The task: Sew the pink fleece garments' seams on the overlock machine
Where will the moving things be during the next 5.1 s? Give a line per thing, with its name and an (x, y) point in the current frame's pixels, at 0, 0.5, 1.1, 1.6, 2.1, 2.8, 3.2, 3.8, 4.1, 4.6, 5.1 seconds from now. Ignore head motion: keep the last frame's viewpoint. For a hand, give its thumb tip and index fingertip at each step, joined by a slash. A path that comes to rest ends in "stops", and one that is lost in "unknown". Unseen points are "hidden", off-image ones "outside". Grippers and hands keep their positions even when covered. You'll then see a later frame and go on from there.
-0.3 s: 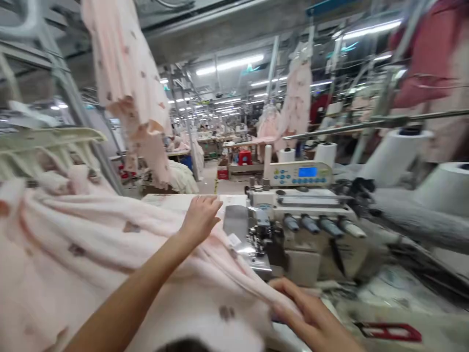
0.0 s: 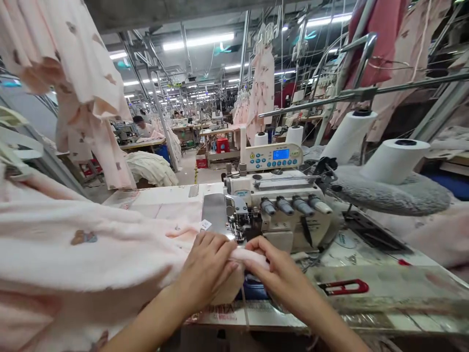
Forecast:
pink fleece garment with bear print: (99, 249) (121, 251) (141, 255) (151, 252) (133, 248) (137, 252) (147, 247) (141, 250) (134, 261) (137, 259) (134, 256)
left hand: (235, 266)/(239, 257) (228, 242)/(229, 247) (228, 238)/(229, 245) (230, 238)/(229, 244) (230, 232)/(229, 240) (228, 234)/(227, 240) (229, 233)/(227, 238) (232, 263)/(239, 250) (226, 295)/(235, 288) (238, 311)/(249, 300) (244, 265)/(245, 247)
right hand: (247, 259)/(245, 255) (250, 243)/(252, 248) (251, 237)/(250, 241) (256, 237)/(253, 238) (263, 249)/(265, 237) (247, 271)/(258, 284) (248, 267)/(251, 276) (246, 269)/(243, 276) (240, 295)/(240, 293) (255, 303)/(259, 287) (270, 299)/(255, 297)

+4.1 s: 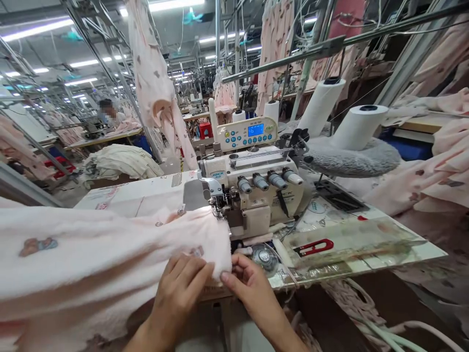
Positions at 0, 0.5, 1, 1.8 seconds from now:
pink fleece garment with bear print: (99, 264) (102, 261) (101, 258) (108, 252)
left hand: (207, 277)/(215, 269) (217, 290)/(227, 278) (224, 245)/(225, 228) (201, 207)/(202, 204)
right hand: (220, 274)/(221, 272) (234, 278)/(238, 264) (248, 273)/(234, 274) (239, 252)/(230, 251)

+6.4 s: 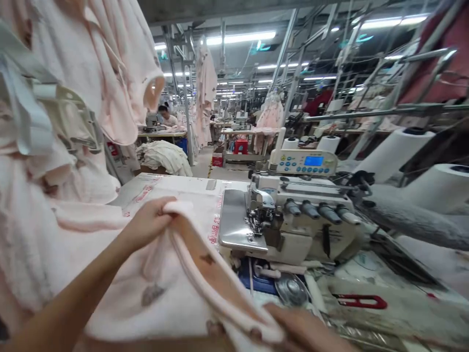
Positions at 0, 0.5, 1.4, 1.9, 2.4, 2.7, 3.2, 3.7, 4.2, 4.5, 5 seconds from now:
pink fleece garment with bear print: (136, 279) (157, 237) (183, 232) (180, 235) (189, 236) (197, 230) (206, 230) (219, 233) (200, 241) (199, 241) (195, 236)
left hand: (166, 214)/(173, 212) (255, 239)/(254, 238) (246, 226)/(248, 232) (247, 221)/(247, 226) (250, 223)/(250, 226) (257, 248)/(265, 236) (257, 249)/(264, 234) (258, 277)/(271, 264) (254, 280)/(269, 270) (264, 280)/(275, 279) (241, 212)/(239, 212)
right hand: (273, 307)/(260, 301) (269, 238)/(262, 243) (272, 229)/(270, 236) (276, 251)/(272, 250) (272, 249)/(265, 254) (269, 256)/(261, 263) (271, 250)/(264, 259) (267, 273)/(260, 267) (269, 290)/(261, 294) (282, 283)/(272, 267) (279, 274)/(272, 269)

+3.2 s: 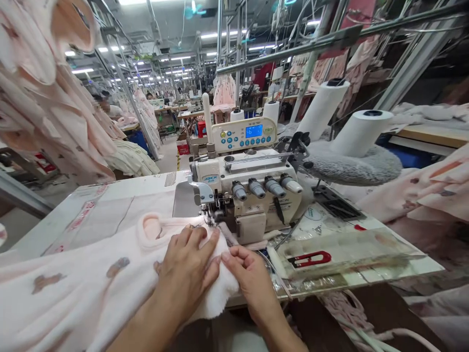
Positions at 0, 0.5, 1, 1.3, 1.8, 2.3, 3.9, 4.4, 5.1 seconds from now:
pink fleece garment with bear print: (95, 288) (95, 296) (67, 314) (66, 318) (101, 287) (94, 274) outside stops
left hand: (211, 252)/(218, 231) (213, 289)/(225, 267) (207, 298)/(220, 280) (212, 300)/(226, 292) (191, 212)/(192, 211) (187, 191)/(188, 189) unknown
right hand: (222, 252)/(221, 260) (220, 283)/(216, 274) (222, 305)/(217, 311) (237, 287)/(222, 276) (234, 277)/(223, 277) (225, 235)/(221, 236) unknown

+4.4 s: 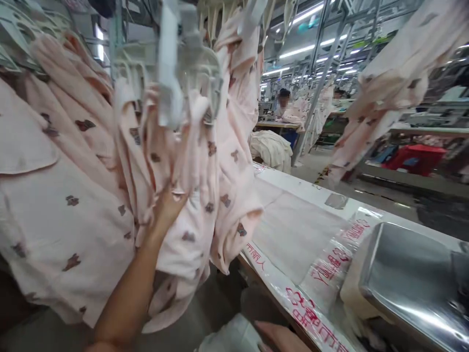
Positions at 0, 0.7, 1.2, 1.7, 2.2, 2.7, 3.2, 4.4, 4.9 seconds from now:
pink fleece garment with bear print: (176, 205) (214, 211) (224, 207) (269, 260) (271, 227) (295, 233) (313, 242) (327, 243) (326, 239)
left hand: (183, 193)/(172, 182) (181, 248)/(196, 240) (224, 249)/(241, 242) (321, 202)/(336, 207) outside outside outside outside outside

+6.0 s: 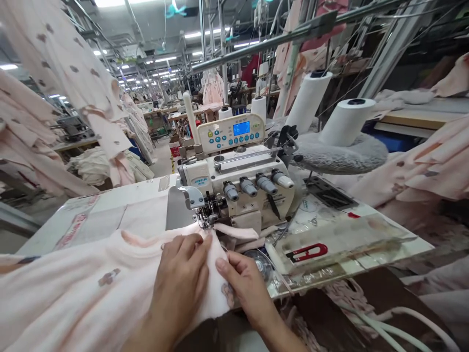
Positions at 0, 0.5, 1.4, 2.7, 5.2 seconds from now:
pink fleece garment with bear print: (99, 293) (109, 287) (58, 343) (59, 298) hidden
left hand: (201, 255)/(214, 236) (198, 252)/(215, 233) (204, 321)/(217, 310) (180, 188)/(178, 188) outside
right hand: (217, 258)/(219, 273) (217, 251)/(218, 264) (225, 309)/(217, 303) (213, 264)/(206, 265) outside

